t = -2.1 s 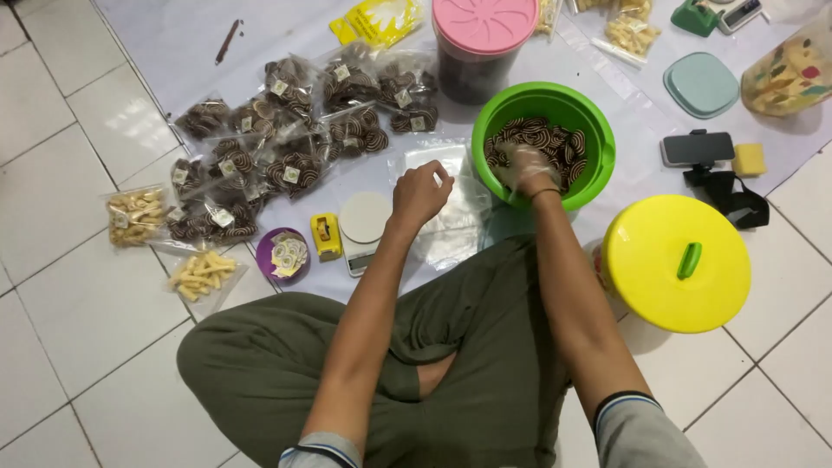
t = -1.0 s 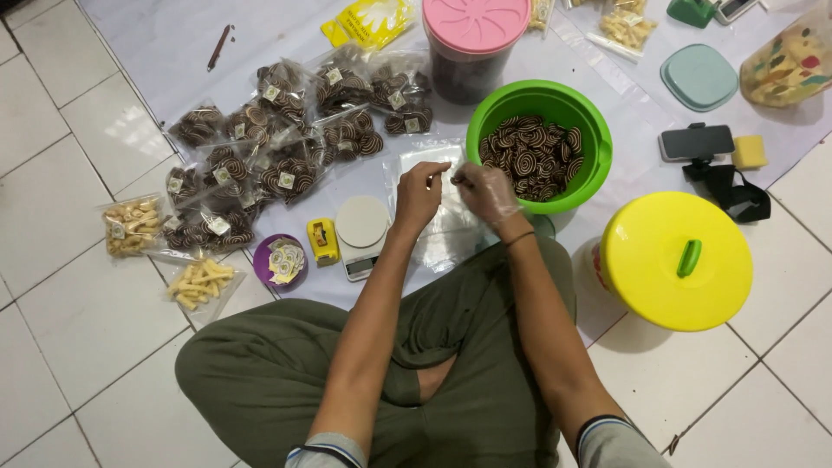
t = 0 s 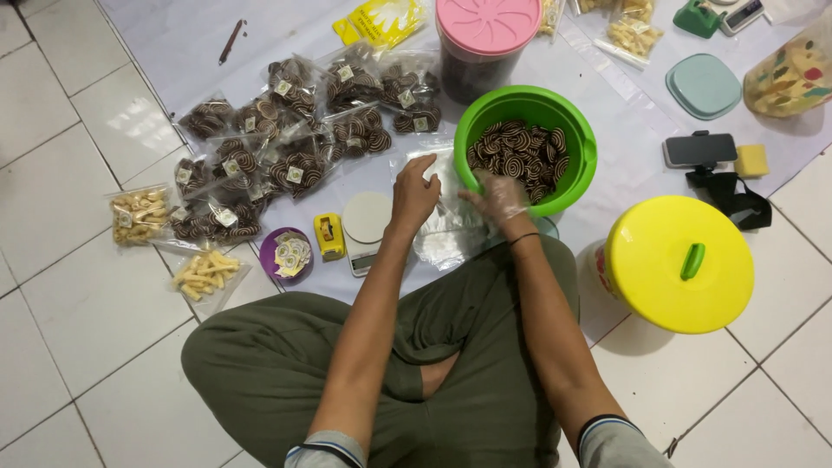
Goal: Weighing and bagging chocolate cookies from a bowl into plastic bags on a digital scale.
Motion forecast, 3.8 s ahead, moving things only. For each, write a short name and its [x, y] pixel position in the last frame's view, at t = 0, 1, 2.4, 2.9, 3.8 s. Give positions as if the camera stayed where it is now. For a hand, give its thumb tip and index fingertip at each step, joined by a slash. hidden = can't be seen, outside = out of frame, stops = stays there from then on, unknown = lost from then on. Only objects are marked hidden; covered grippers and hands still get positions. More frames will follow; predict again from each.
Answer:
clear plastic bag: [446, 203] [448, 207] [445, 217] stops
chocolate swirl cookie: hidden [450, 174] hidden hidden [443, 207]
left hand: [432, 178]/[434, 157] [434, 186]/[446, 178] [442, 207]/[451, 183] [426, 199]/[447, 176] [423, 202]/[440, 181]
right hand: [464, 194]/[473, 176] [460, 175]/[464, 171] [456, 178]/[459, 183] [465, 220]/[467, 221] [459, 199]/[460, 188]

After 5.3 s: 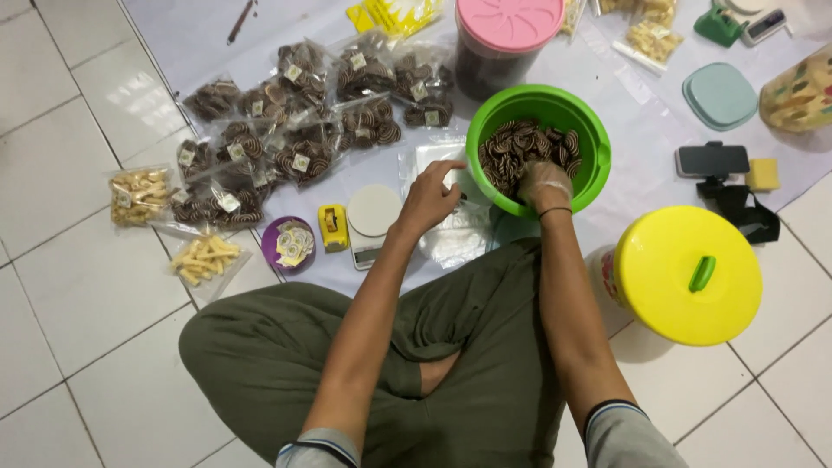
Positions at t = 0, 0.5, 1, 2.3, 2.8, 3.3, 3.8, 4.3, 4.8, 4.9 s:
chocolate swirl cookie: hidden hidden hidden hidden [481, 174] [467, 194] hidden hidden hidden hidden
right hand: [531, 183]/[530, 182] [499, 174]/[499, 153] [510, 157]/[501, 150] [566, 160]/[567, 148] [475, 182]/[485, 145] [472, 191]/[466, 179] [528, 178]/[533, 154] [502, 178]/[502, 154] [530, 165]/[528, 158] [534, 166]/[529, 146]

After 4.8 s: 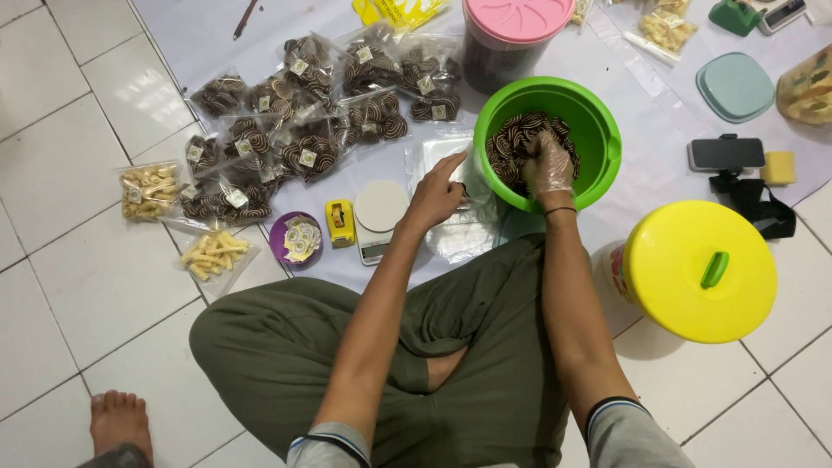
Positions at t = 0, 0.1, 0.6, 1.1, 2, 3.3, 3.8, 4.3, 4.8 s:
chocolate swirl cookie: hidden hidden [472, 170] [463, 184] hidden hidden hidden hidden hidden
left hand: [455, 191]/[468, 155] [455, 192]/[468, 156] [455, 188]/[461, 154] [451, 186]/[465, 155] [445, 186]/[450, 153] [448, 187]/[460, 153] stops
right hand: [536, 158]/[533, 151] [540, 158]/[535, 139] [480, 173]/[476, 168] [467, 179]/[466, 176] [504, 135]/[500, 128] [472, 171]/[472, 162] [519, 173]/[516, 154] [520, 156]/[520, 154] [467, 181]/[468, 174]

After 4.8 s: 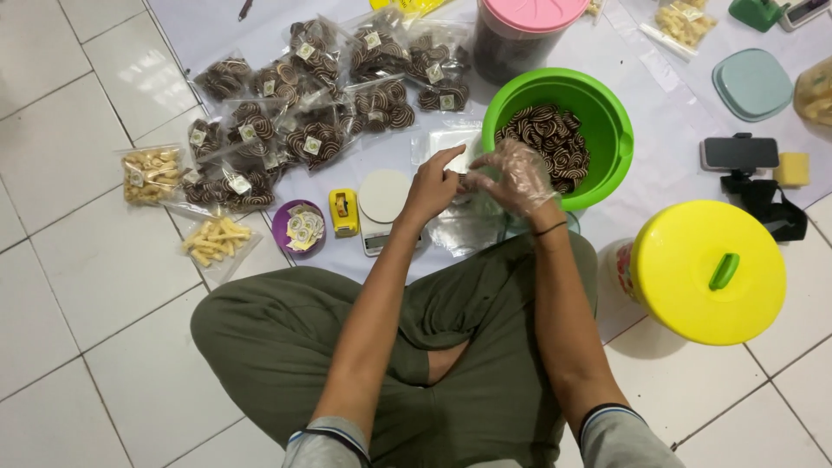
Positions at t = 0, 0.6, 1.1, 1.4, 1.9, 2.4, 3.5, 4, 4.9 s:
clear plastic bag: [468, 191] [467, 164] [422, 161] [439, 146] [446, 155] [449, 158] [454, 160] [409, 151] [380, 170]
left hand: [448, 178]/[466, 148] [410, 154]/[395, 136] [397, 150]/[384, 136] [373, 175]/[367, 163] [407, 257]/[407, 230] [411, 259]/[408, 217] [412, 243]/[405, 215] [376, 190]/[378, 173] [258, 165]/[258, 155]
right hand: [473, 174]/[474, 167] [472, 148]/[479, 146] [446, 145]/[453, 135] [453, 124]/[465, 127] [469, 127]/[480, 135] [466, 132]/[475, 140] [468, 138]/[476, 149] [421, 128]/[427, 129] [431, 161]/[438, 161]

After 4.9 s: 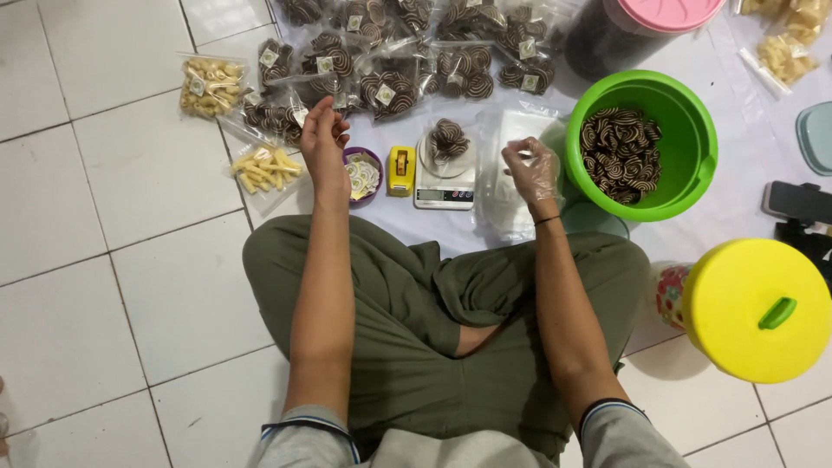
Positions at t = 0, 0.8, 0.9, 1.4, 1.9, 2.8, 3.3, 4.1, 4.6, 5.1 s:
chocolate swirl cookie: hidden hidden hidden hidden hidden hidden [558, 139] [503, 162] hidden hidden
left hand: [329, 111]/[331, 100] [332, 111]/[334, 101] [333, 111]/[334, 101] [331, 112]/[334, 102] [432, 148]/[435, 134] [403, 135]/[407, 123] stops
right hand: [503, 148]/[509, 149] [522, 145]/[536, 150] [523, 144]/[535, 150] [542, 137]/[541, 139] [608, 157]/[612, 146] [628, 146]/[625, 146] [574, 142]/[574, 139] [519, 159]/[520, 163] [514, 152]/[508, 144] [535, 145]/[533, 136]

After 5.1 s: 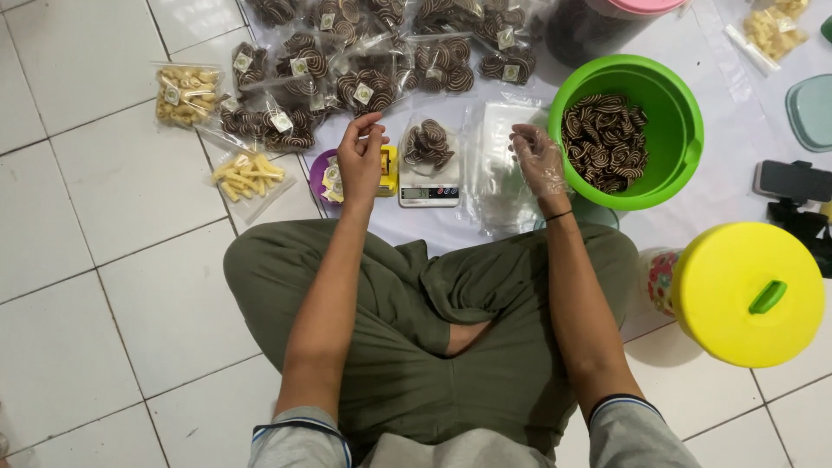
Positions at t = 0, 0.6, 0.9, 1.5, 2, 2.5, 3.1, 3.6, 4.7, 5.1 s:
small chocolate cookie piece: hidden hidden hidden hidden hidden hidden hidden hidden [501, 150] [484, 159]
left hand: [377, 131]/[381, 117] [378, 131]/[381, 117] [379, 132]/[382, 118] [432, 149]/[434, 136] [566, 159]/[579, 135] [574, 151]/[579, 135] [573, 153]/[579, 137] [577, 154]/[583, 138] [309, 111]/[303, 92] [319, 110]/[316, 92]
right hand: [518, 136]/[516, 126] [508, 148]/[513, 135] [580, 135]/[580, 121] [600, 130]/[599, 122] [585, 143]/[577, 134] [590, 164]/[587, 157] [585, 163]/[579, 155] [621, 145]/[630, 127] [503, 143]/[512, 151] [489, 153]/[491, 157]

